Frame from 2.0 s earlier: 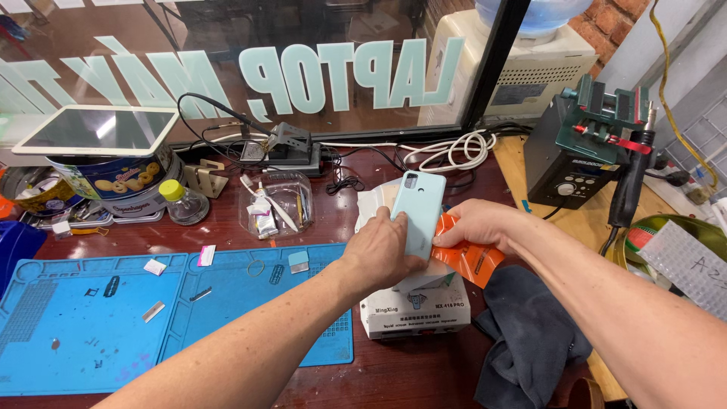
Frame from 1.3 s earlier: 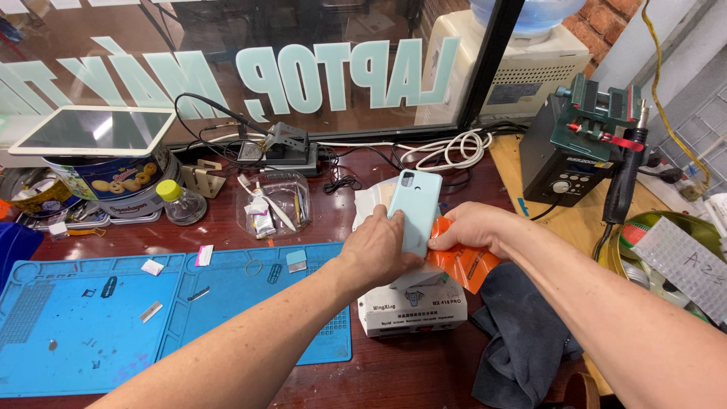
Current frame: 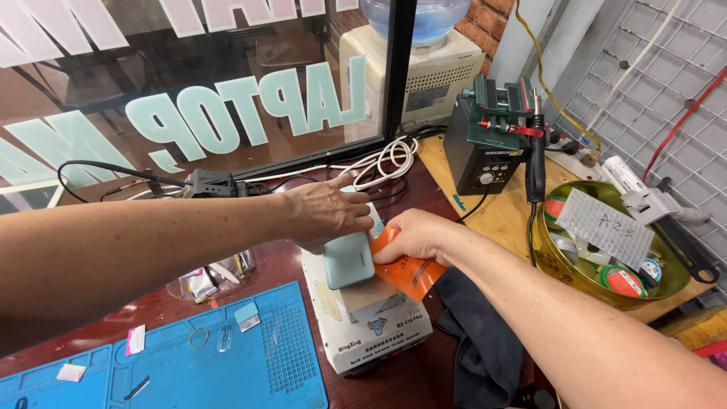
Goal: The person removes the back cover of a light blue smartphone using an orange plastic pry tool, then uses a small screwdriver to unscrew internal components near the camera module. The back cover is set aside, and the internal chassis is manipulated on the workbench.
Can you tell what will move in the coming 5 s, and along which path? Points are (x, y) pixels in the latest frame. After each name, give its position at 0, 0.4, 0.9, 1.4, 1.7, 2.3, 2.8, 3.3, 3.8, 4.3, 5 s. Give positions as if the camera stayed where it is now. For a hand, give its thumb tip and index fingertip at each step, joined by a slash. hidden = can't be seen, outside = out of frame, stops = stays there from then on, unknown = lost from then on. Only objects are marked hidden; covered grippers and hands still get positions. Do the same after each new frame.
light blue smartphone body: (348, 244) (336, 252) (306, 239) (342, 251) stops
light blue phone back cover: (348, 247) (336, 253) (306, 239) (342, 251) stops
orange plastic pry card: (407, 267) (393, 261) (391, 226) (402, 206) (403, 209) (403, 212) (406, 212) (409, 219) (418, 228) (421, 238) (421, 242)
left hand: (319, 253)/(357, 230) (320, 257)/(340, 232) (303, 241)/(308, 231) (341, 253)/(339, 227) (353, 254)/(344, 227) (383, 279)/(361, 232) (385, 280)/(363, 231) (384, 279)/(366, 227) stops
right hand: (377, 263)/(382, 253) (358, 256)/(359, 248) (365, 230)/(363, 218) (384, 220)/(374, 210) (385, 223)/(378, 216) (384, 224)/(379, 219) (385, 224)/(379, 218) (387, 225)/(379, 220) (393, 232)/(385, 224) (394, 242)/(387, 233) (393, 241)/(389, 231)

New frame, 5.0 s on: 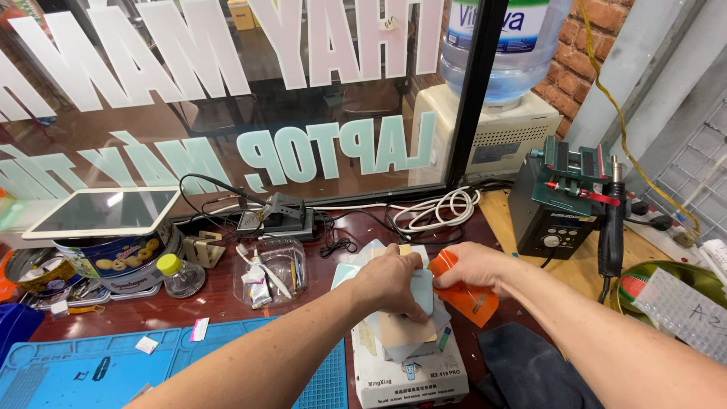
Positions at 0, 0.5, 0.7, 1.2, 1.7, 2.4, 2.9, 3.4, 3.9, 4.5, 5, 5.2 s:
light blue phone back cover: (389, 289) (387, 285) (386, 283) (387, 287) (387, 287) (386, 288) (386, 286) (396, 286) (393, 288) (405, 275) stops
orange plastic pry card: (465, 292) (464, 294) (464, 291) (467, 298) (468, 303) (466, 310) (466, 316) (465, 318) (466, 317) (468, 276) stops
left hand: (421, 326)/(417, 267) (420, 326)/(416, 268) (419, 323)/(416, 266) (421, 325)/(417, 267) (422, 326)/(417, 267) (422, 326)/(416, 267) (421, 327)/(416, 268) (389, 324)/(387, 265) (390, 320)/(383, 265) (414, 302)/(383, 273) (419, 306)/(386, 282) (419, 304)/(385, 281)
right hand: (436, 286)/(434, 275) (435, 292)/(434, 282) (435, 291)/(434, 280) (436, 294)/(436, 284) (436, 301)/(436, 289) (436, 306)/(434, 295) (436, 312)/(433, 298) (437, 306)/(437, 297) (437, 306)/(437, 296) (443, 272)/(442, 265) stops

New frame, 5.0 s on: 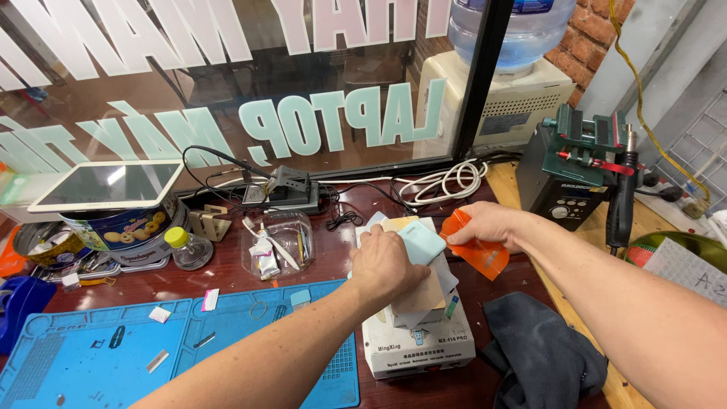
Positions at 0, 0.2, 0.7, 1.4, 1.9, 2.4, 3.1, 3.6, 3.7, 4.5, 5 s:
orange plastic pry card: (476, 248) (476, 248) (473, 252) (473, 256) (476, 257) (470, 254) (473, 248) (472, 247) (472, 248) (496, 316) (496, 316)
left hand: (428, 276)/(394, 253) (428, 274)/(393, 252) (427, 274)/(393, 252) (427, 276)/(393, 252) (428, 278)/(389, 243) (431, 276)/(393, 251) (432, 275)/(393, 251) (428, 273)/(386, 239) (427, 272)/(386, 237) (415, 252)/(408, 239) (407, 261)/(423, 234)
right hand: (449, 244)/(447, 237) (447, 242)/(447, 235) (447, 242)/(447, 238) (447, 244)/(446, 241) (451, 243)/(450, 238) (447, 239)/(446, 234) (445, 240)/(444, 238) (449, 231)/(446, 227) (454, 228)/(453, 223) (424, 217)/(438, 222) (431, 228)/(425, 235)

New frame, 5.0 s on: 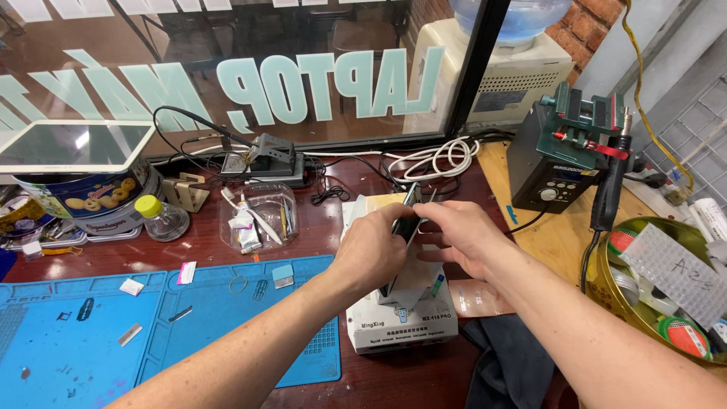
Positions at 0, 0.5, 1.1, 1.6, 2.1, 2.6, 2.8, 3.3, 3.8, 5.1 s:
light blue phone back cover: (404, 243) (413, 246) (419, 245) (421, 247) (421, 247) (422, 248) (423, 248) (424, 250) (425, 251) (432, 253)
left hand: (394, 241)/(411, 215) (401, 237)/(406, 230) (397, 235)/(403, 229) (398, 235)/(402, 224) (394, 234)/(398, 223) stops
right hand: (419, 209)/(413, 215) (431, 214)/(419, 218) (435, 214)/(422, 218) (439, 218)/(428, 221) (441, 220)/(431, 222) (441, 221)/(431, 222) (443, 221)/(431, 222) (444, 223)/(433, 221) (446, 226)/(433, 223) (456, 230)/(452, 231)

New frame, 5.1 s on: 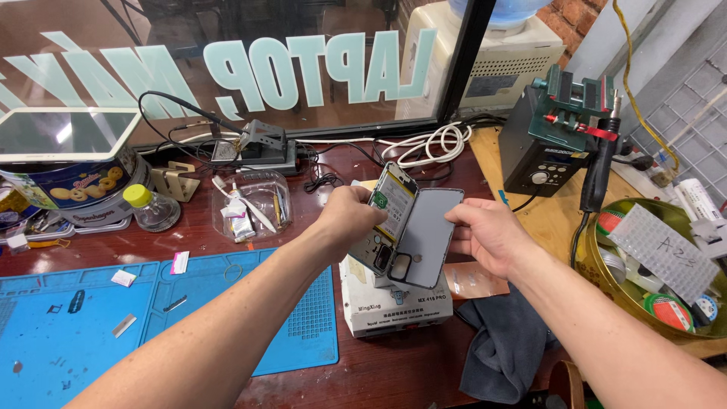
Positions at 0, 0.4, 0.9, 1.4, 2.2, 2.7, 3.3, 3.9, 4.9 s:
light blue smartphone body: (382, 220) (385, 209) (386, 194) (382, 188) (338, 201) (321, 212) (364, 209) (381, 229) (395, 242)
light blue phone back cover: (426, 236) (436, 224) (443, 202) (442, 180) (478, 164) (432, 206) (433, 240) (451, 197) (183, 217)
left hand: (386, 216)/(387, 207) (384, 202)/(388, 196) (383, 186)/(387, 184) (377, 179)/(390, 180) (334, 189)/(337, 190) (310, 192)/(330, 205) (348, 193)/(360, 203) (374, 232)/(378, 236) (227, 223)/(242, 223)
right hand: (450, 213)/(446, 214) (460, 202)/(457, 201) (460, 182)/(453, 180) (441, 179)/(430, 183) (473, 165)/(459, 173) (436, 208)/(430, 212) (449, 239)/(441, 240) (470, 201)/(460, 202) (270, 201)/(274, 194)

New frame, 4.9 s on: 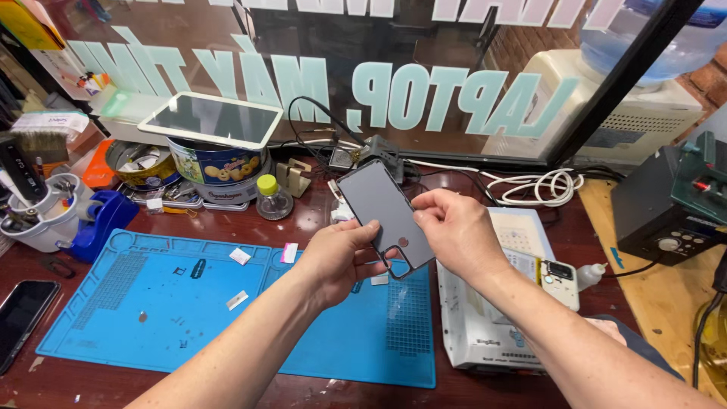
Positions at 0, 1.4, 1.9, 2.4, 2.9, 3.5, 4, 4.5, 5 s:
light blue smartphone body: (528, 276) (528, 276) (528, 276) (528, 276) (528, 276) (528, 276) (528, 276) (486, 269) (505, 274)
light blue phone back cover: (386, 217) (306, 298) (307, 262) (288, 256) stops
small gold screwdriver: (376, 217) (376, 217) (376, 217) (376, 217) (364, 234) (404, 216) (509, 212) (586, 266) (593, 254)
left hand: (374, 225)/(384, 228) (288, 291)/(288, 299) (287, 264)/(293, 268) (339, 223)/(339, 223) (369, 212)/(364, 210) (400, 211)/(396, 217) (446, 224)/(444, 243) (473, 285)/(487, 250) (484, 302)/(491, 254)
right hand: (419, 214)/(418, 207) (368, 267)/(369, 270) (372, 272)/(369, 271) (378, 254)/(372, 254) (414, 230)/(407, 229) (427, 228)/(429, 210) (511, 207)/(505, 205) (621, 259)/(596, 267) (619, 239)/(597, 247)

